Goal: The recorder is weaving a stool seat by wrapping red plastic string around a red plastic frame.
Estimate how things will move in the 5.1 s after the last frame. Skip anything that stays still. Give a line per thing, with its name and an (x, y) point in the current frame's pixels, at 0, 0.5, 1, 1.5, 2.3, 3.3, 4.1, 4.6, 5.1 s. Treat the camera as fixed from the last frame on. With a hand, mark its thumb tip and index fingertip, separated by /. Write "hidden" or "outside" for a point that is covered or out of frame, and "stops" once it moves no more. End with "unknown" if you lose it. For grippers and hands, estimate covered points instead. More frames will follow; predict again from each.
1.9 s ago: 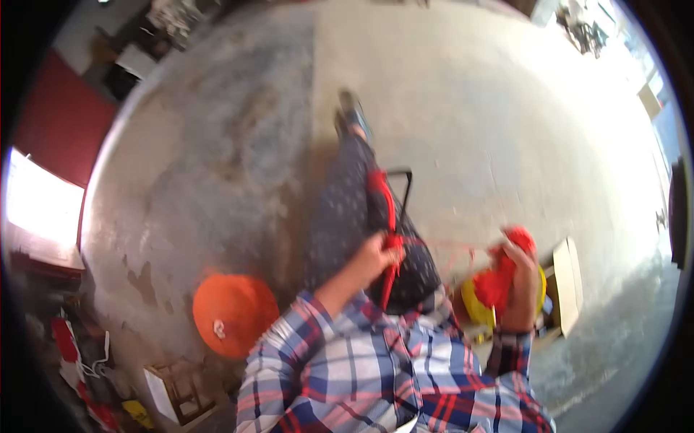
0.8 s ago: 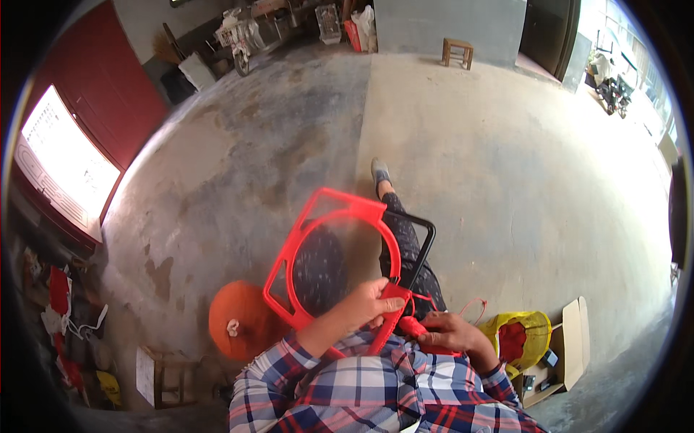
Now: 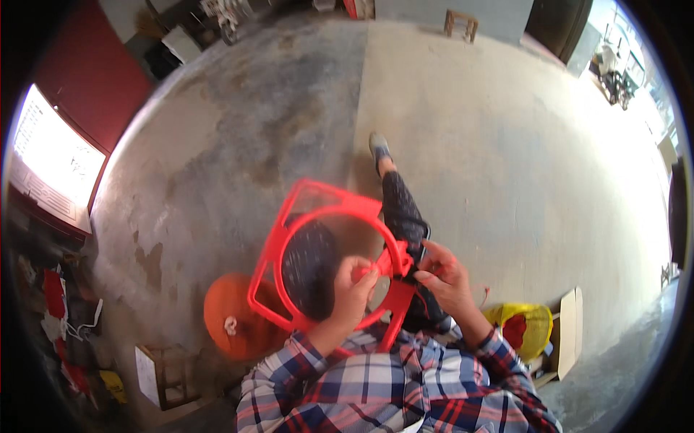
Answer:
red and black stool seat frame: (335, 273) (344, 269) (347, 265) (344, 264) (330, 267) (327, 270) (336, 267) stops
bundle of red plastic string: (386, 263) (415, 277) (434, 284) (443, 301) (460, 291) (437, 290) (426, 303) (421, 302) (420, 300)
left hand: (375, 271)/(369, 268) (366, 272)/(369, 269) (392, 273)/(403, 262) (388, 273)/(405, 262) (378, 282)/(393, 269) (372, 280)/(387, 271) (362, 277)/(378, 264) (367, 277)/(383, 265) (369, 278)/(385, 267)
right hand: (418, 277)/(423, 247) (431, 277)/(433, 267) (442, 290)/(437, 277) (452, 297)/(451, 286) (449, 280)/(444, 274) (432, 273)/(436, 276) (407, 298)/(402, 293) (403, 297)/(399, 287) (403, 294)/(398, 290)

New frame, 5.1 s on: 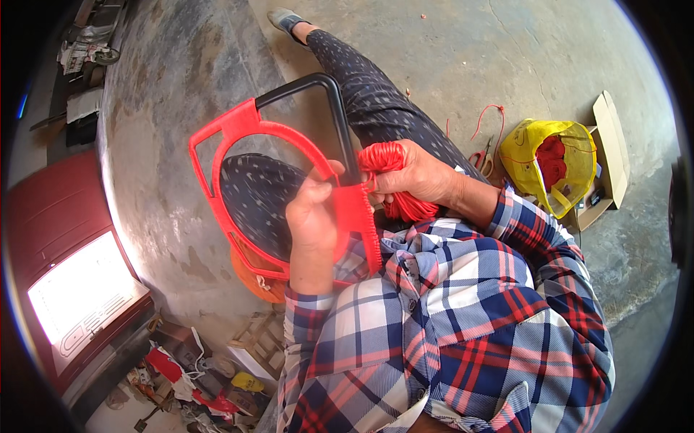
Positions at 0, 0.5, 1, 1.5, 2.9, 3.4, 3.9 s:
bundle of red plastic string: (399, 184) (400, 183) (409, 178) (414, 180) (550, 131) (361, 122) (346, 166)
left hand: (320, 188)/(337, 161) (326, 186)/(337, 160) (331, 185)/(341, 158) (349, 183)/(354, 158) (342, 175)/(357, 157) (307, 174)/(312, 147) (339, 181)/(343, 159)
right hand: (371, 188)/(364, 183) (380, 181)/(371, 179) (389, 171)/(381, 169) (386, 170)/(390, 172) (570, 101)/(563, 104) (342, 158)/(332, 151) (308, 208)/(279, 174)

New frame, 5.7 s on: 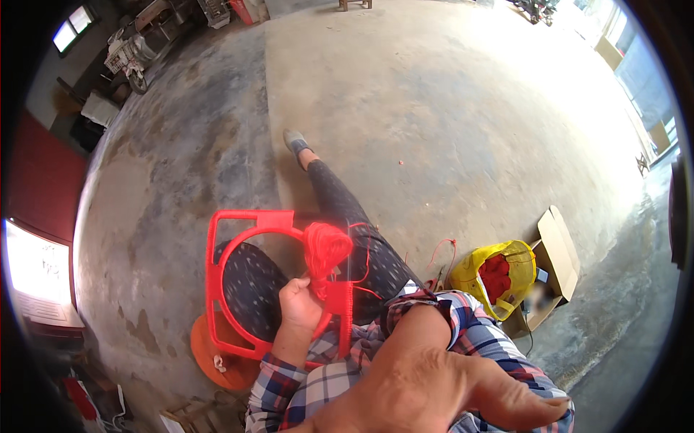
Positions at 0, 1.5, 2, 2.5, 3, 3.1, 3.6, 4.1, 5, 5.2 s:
bundle of red plastic string: (324, 254) (324, 264) (494, 250) (405, 262) (390, 331) (398, 312) (373, 281) (324, 266) (398, 271) (397, 271)
left hand: (304, 279)/(323, 263) (326, 288)/(332, 275) (325, 276)/(330, 260) (333, 284)/(335, 277) (346, 276)/(316, 252) (304, 265)/(326, 258) (325, 261)/(339, 258) (336, 287)/(335, 271) (324, 280)/(345, 267) (327, 278)/(344, 267)
right hand: (442, 430)/outside (357, 279)/(357, 265) (523, 223)/(504, 208) (389, 267)/(389, 256) (411, 346)/(378, 346) (405, 317)/(388, 308) (359, 282)/(348, 260) (348, 281)/(335, 260) (381, 272)/(383, 273) (384, 253)/(382, 257)

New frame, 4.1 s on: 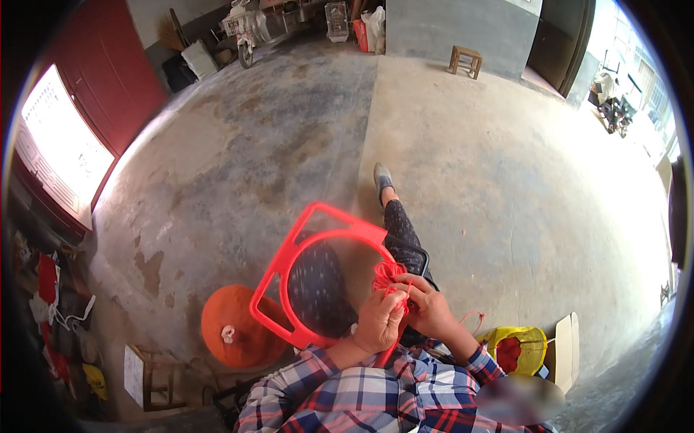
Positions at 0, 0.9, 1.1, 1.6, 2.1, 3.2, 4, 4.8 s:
bundle of red plastic string: (391, 284) (443, 313) (444, 311) (438, 315) (497, 316) (422, 291) (433, 302) (440, 299)
left hand: (399, 303)/(400, 291) (381, 297)/(400, 295) (383, 297)/(399, 295) (379, 299)/(393, 295) (378, 292)/(392, 290) (381, 301)/(390, 292) (383, 293)/(387, 277) (405, 308)/(403, 293)
right hand: (403, 305)/(402, 283) (430, 309)/(430, 310) (440, 293)/(436, 296) (435, 306)/(435, 307) (504, 299)/(501, 300) (438, 301)/(433, 299) (458, 297)/(443, 299) (427, 315)/(424, 292)

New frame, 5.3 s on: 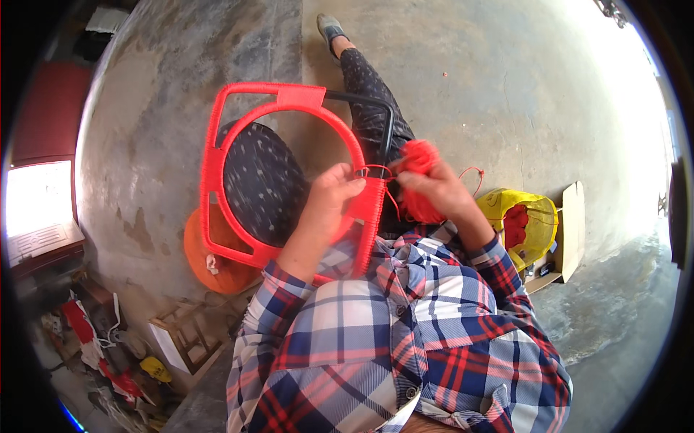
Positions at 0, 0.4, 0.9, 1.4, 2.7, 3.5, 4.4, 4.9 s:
bundle of red plastic string: (420, 181) (442, 181) (533, 180) (416, 201) (537, 181) (488, 197) (436, 188) (443, 199)
left hand: (361, 181)/(367, 169) (361, 179)/(365, 170) (353, 170)/(362, 170) (370, 169)/(377, 169) (345, 150)/(358, 145) (349, 174)/(368, 165) stops
right hand: (403, 173)/(398, 164) (427, 181)/(426, 164) (557, 163)/(544, 152) (382, 186)/(378, 142) (551, 147)/(535, 146) (484, 171)/(482, 174) (414, 170)/(407, 161) (421, 186)/(427, 188)

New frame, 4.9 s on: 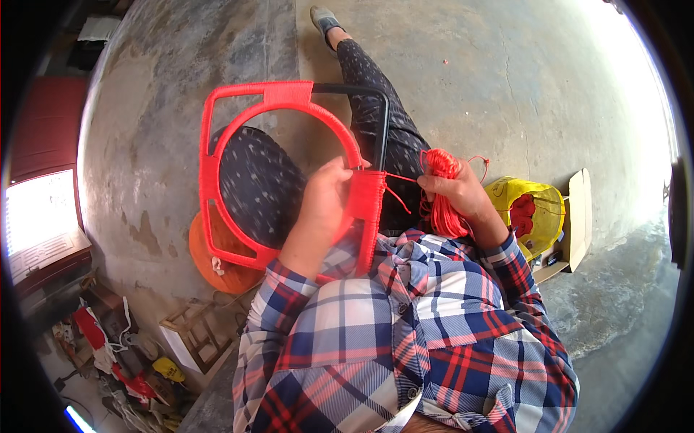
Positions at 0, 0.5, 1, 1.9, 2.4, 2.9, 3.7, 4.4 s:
bundle of red plastic string: (445, 194) (429, 144) (328, 141) (452, 169) (401, 180) (404, 181) (492, 165) (423, 192)
left hand: (344, 170)/(363, 161) (345, 161)/(360, 156) (347, 178)/(354, 158) (352, 164)/(360, 150) (347, 166)/(353, 158) (343, 161)/(349, 152) (356, 166)/(357, 159) (360, 153)/(381, 156)
right hand: (421, 181)/(428, 183) (427, 132)/(429, 104) (393, 168)/(394, 141) (458, 140)/(448, 126) (377, 168)/(378, 159) (379, 166)/(379, 162) (490, 145)/(485, 143) (401, 194)/(393, 167)

